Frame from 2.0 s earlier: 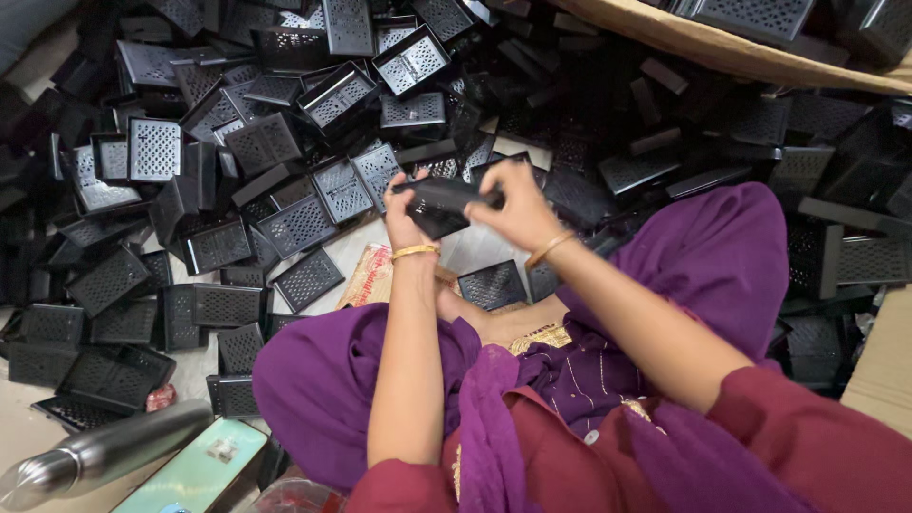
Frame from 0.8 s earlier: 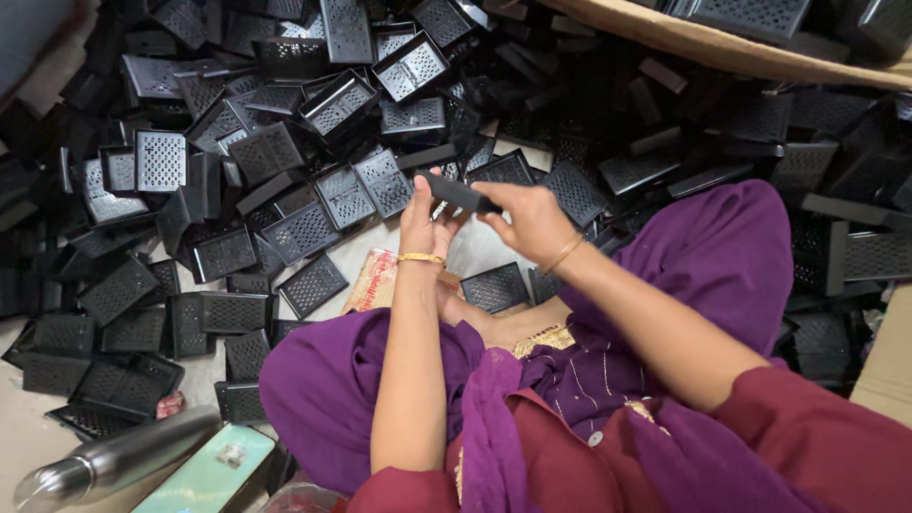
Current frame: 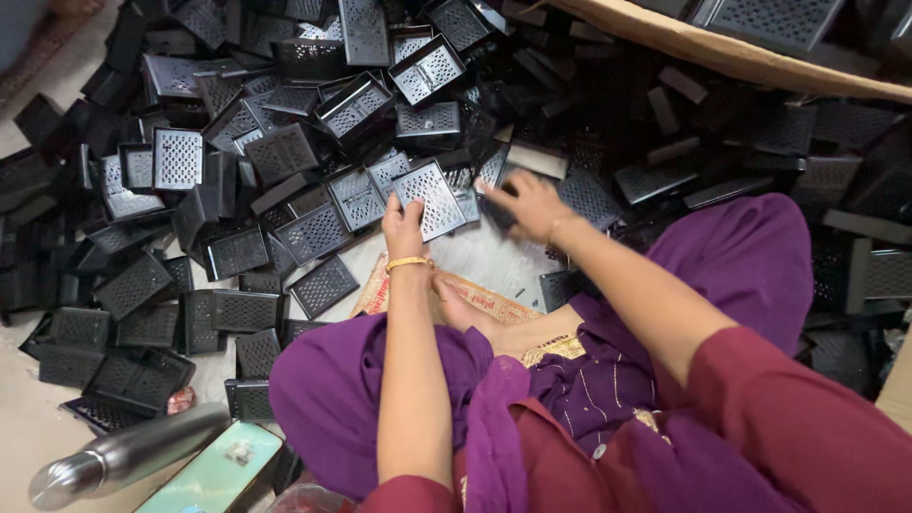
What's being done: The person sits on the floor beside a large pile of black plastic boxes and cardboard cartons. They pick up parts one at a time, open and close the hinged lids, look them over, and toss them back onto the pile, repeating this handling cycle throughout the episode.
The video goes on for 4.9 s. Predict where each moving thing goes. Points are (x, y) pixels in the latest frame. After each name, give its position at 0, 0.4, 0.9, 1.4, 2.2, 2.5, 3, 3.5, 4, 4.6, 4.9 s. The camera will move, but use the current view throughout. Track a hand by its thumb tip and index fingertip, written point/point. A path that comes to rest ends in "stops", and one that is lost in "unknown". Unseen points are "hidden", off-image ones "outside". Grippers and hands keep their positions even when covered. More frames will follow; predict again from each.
black perforated plastic tray: (429, 200) (456, 180) (469, 197) (475, 191) (473, 196) (581, 45) hidden hidden hidden hidden hidden
black plastic box lid: (499, 204) (529, 148) (482, 193) (493, 163) (479, 184) (582, 33) hidden hidden hidden hidden hidden
black perforated plastic tray: hidden (519, 208) (519, 208) (519, 208) (519, 208) (519, 208) (519, 208) (521, 216) (534, 246) stops
left hand: (419, 196)/(414, 178) (415, 196)/(421, 163) (460, 187)/(471, 172) (473, 197)/(474, 177) (458, 188)/(478, 183) (460, 194)/(444, 177) (490, 266)/(483, 261) (519, 238)/(520, 228) (453, 223)/(453, 192) (474, 238)/(481, 219) (471, 232)/(482, 213)
right hand: (503, 239)/(466, 179) (525, 161)/(553, 121) (485, 221)/(494, 175) (499, 197)/(503, 153) (512, 224)/(505, 188) (615, 59)/(615, 66) (535, 218)/(532, 166) (538, 223)/(534, 189) (570, 214)/(577, 187) (581, 217)/(578, 164) (567, 229)/(559, 176)

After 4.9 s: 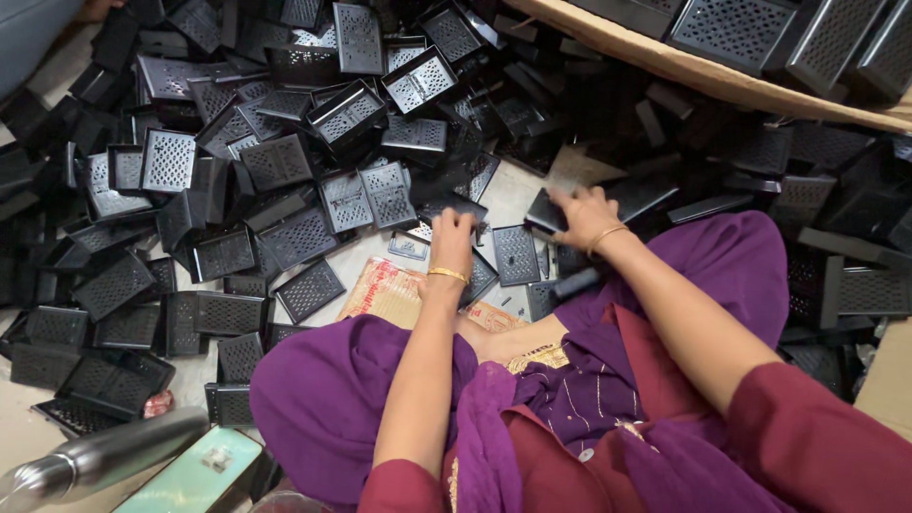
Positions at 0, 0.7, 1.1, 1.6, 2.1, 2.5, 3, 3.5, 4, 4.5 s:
black plastic box lid: (549, 214) (461, 217) (471, 209) (463, 207) hidden hidden hidden hidden hidden hidden
black plastic box lid: hidden (576, 237) (576, 237) (576, 237) (576, 237) (572, 238) (566, 186) (496, 221) (502, 211) (493, 210)
left hand: (460, 240)/(472, 222) (430, 193)/(456, 187) (451, 198)/(464, 190) (424, 196)/(441, 179) (490, 226)/(484, 213) (480, 228)/(477, 213) (476, 221)/(468, 198) (470, 202)/(480, 186) (491, 214)/(477, 185) (471, 202)/(470, 183)
right hand: (556, 240)/(548, 187) (462, 230)/(461, 183) (477, 222)/(472, 182) (481, 240)/(478, 200) (634, 77)/(610, 68) (553, 232)/(575, 204) (560, 173)/(571, 143) (496, 241)/(516, 218) (513, 232)/(509, 195) (504, 245)/(503, 203)

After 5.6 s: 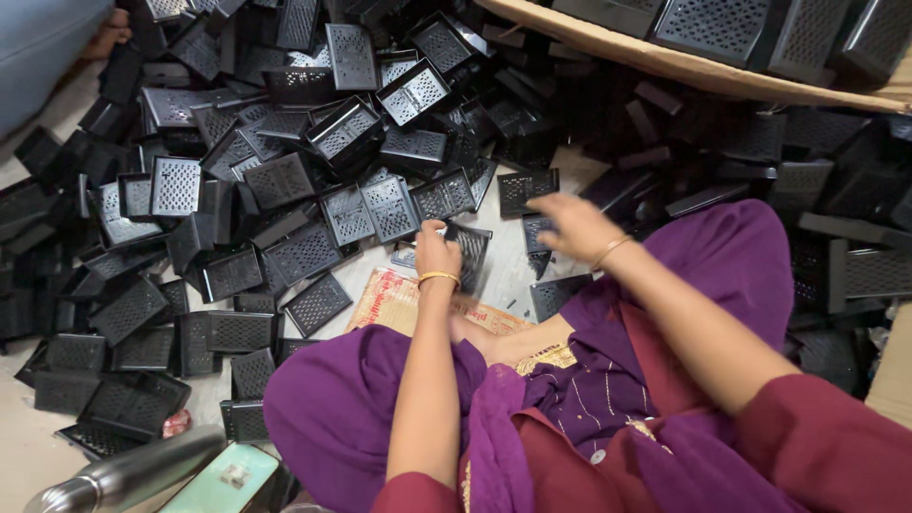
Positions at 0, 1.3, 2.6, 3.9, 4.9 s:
black plastic box lid: (542, 232) (573, 219) (487, 207) (507, 201) hidden
black perforated plastic tray: hidden hidden (477, 235) (504, 207) hidden
left hand: (446, 239)/(437, 220) (487, 210)/(481, 204) (452, 204)/(479, 194) (467, 205)/(471, 198) (422, 215)/(397, 195)
right hand: (538, 237)/(525, 200) (593, 201)/(553, 208) (483, 223)/(484, 176) (519, 205)/(523, 194) (551, 266)/(542, 207)

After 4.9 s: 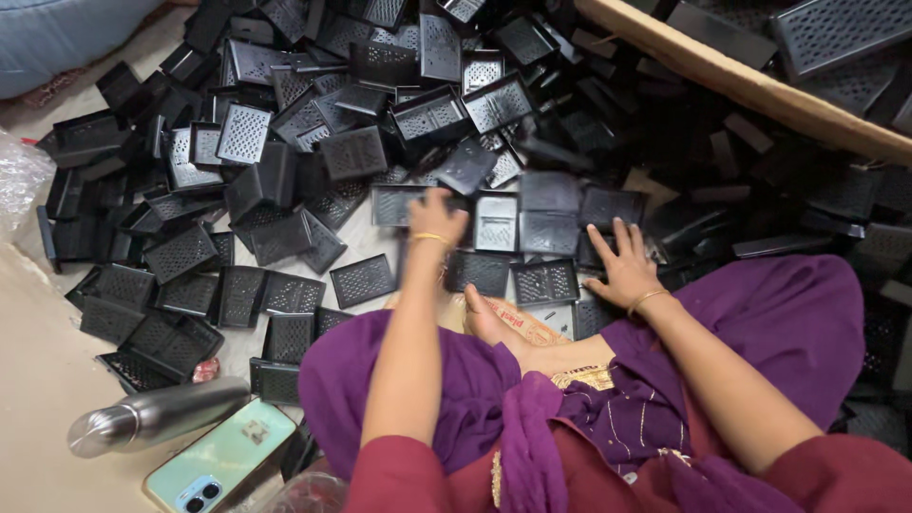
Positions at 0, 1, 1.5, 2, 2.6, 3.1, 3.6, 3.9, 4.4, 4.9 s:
left hand: (464, 209)/(442, 186) (478, 245)/(479, 198) (420, 191)/(422, 189) (367, 144)/(330, 122) (426, 214)/(425, 205) (333, 36)/(329, 42) (414, 97)/(385, 67) (435, 173)/(428, 135) (454, 188)/(476, 178) (418, 132)/(383, 98)
right hand: (584, 283)/(586, 222) (589, 277)/(589, 225) (588, 275)/(589, 222) (597, 297)/(597, 244) (592, 293)/(594, 240) (597, 306)/(600, 250) (600, 320)/(605, 268) (589, 297)/(599, 250) (589, 289)/(582, 267) (599, 306)/(602, 276)

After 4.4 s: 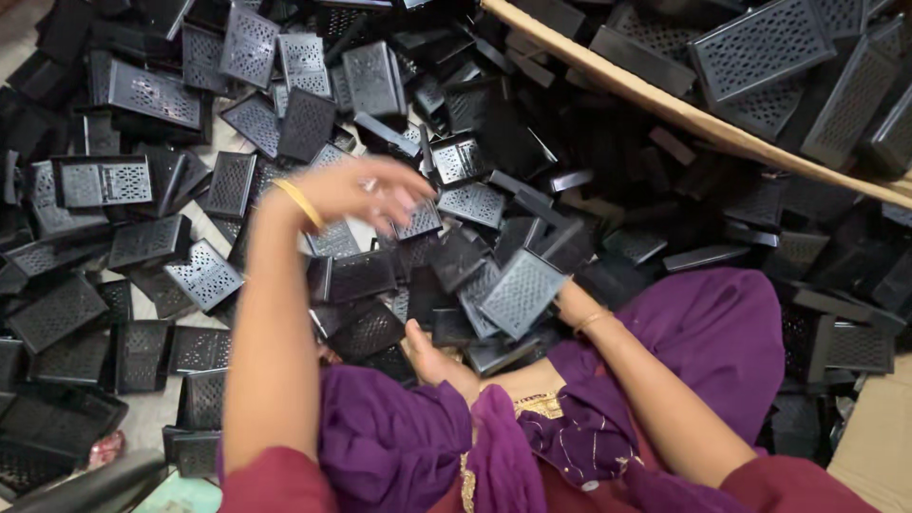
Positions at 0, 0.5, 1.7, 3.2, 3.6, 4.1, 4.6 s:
black perforated plastic tray: hidden hidden (401, 200) (441, 208) (440, 217) (444, 216) hidden
black plastic box lid: hidden hidden (532, 206) (450, 200) (446, 208) (450, 208) hidden
left hand: (389, 206)/(412, 192) (346, 141)/(304, 104) (368, 183)/(370, 159) (409, 190)/(424, 165) (400, 190)/(425, 173) (398, 191)/(422, 173) (400, 205)/(388, 192)
right hand: (536, 291)/(528, 270) (546, 306)/(547, 276) (546, 218)/(563, 175) (463, 237)/(458, 188) (471, 250)/(462, 202) (464, 240)/(466, 202) (521, 177)/(534, 162)

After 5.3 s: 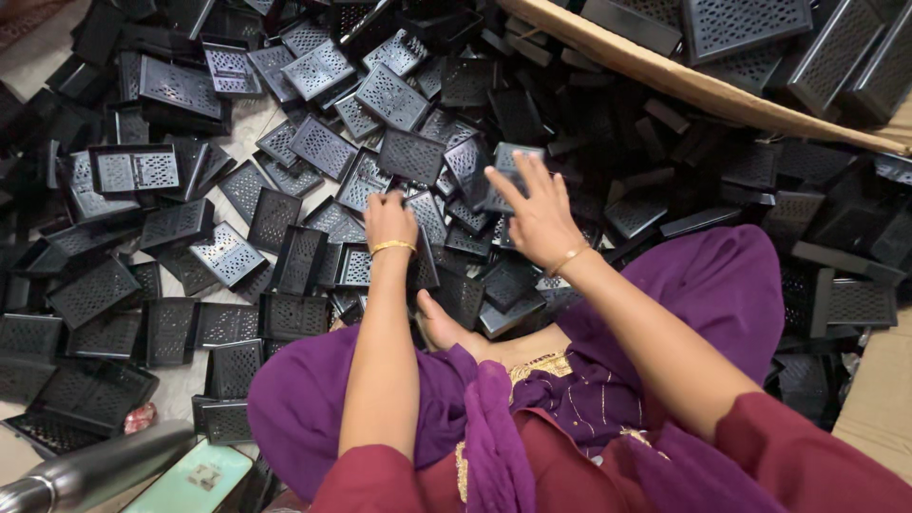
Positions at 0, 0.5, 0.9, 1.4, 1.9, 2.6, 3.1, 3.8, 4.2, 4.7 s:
black perforated plastic tray: (422, 214) (425, 190) (407, 201) (484, 221) (472, 207) (487, 206) hidden hidden hidden hidden
black plastic box lid: (513, 177) (524, 190) (527, 203) (495, 203) (477, 198) (489, 194) hidden hidden hidden hidden
black plastic box lid: hidden hidden hidden hidden hidden hidden (530, 217) (533, 208) (532, 198) (479, 176)
black perforated plastic tray: hidden hidden hidden hidden hidden hidden hidden (413, 252) (426, 240) (464, 212)
left hand: (415, 204)/(407, 184) (402, 191)/(405, 170) (371, 177)/(396, 166) (474, 195)/(477, 173) (448, 182)/(455, 171) (454, 192)/(462, 171) (448, 205)/(442, 187) (356, 226)/(365, 206) (460, 247)/(408, 215) (464, 211)/(468, 192)
right hand: (514, 222)/(490, 168) (499, 216)/(515, 174) (524, 218)/(543, 161) (504, 227)/(499, 170) (493, 232)/(495, 196) (509, 229)/(515, 208) (730, 16)/(677, 22) (524, 203)/(559, 132) (549, 204)/(566, 207) (505, 209)/(500, 171)

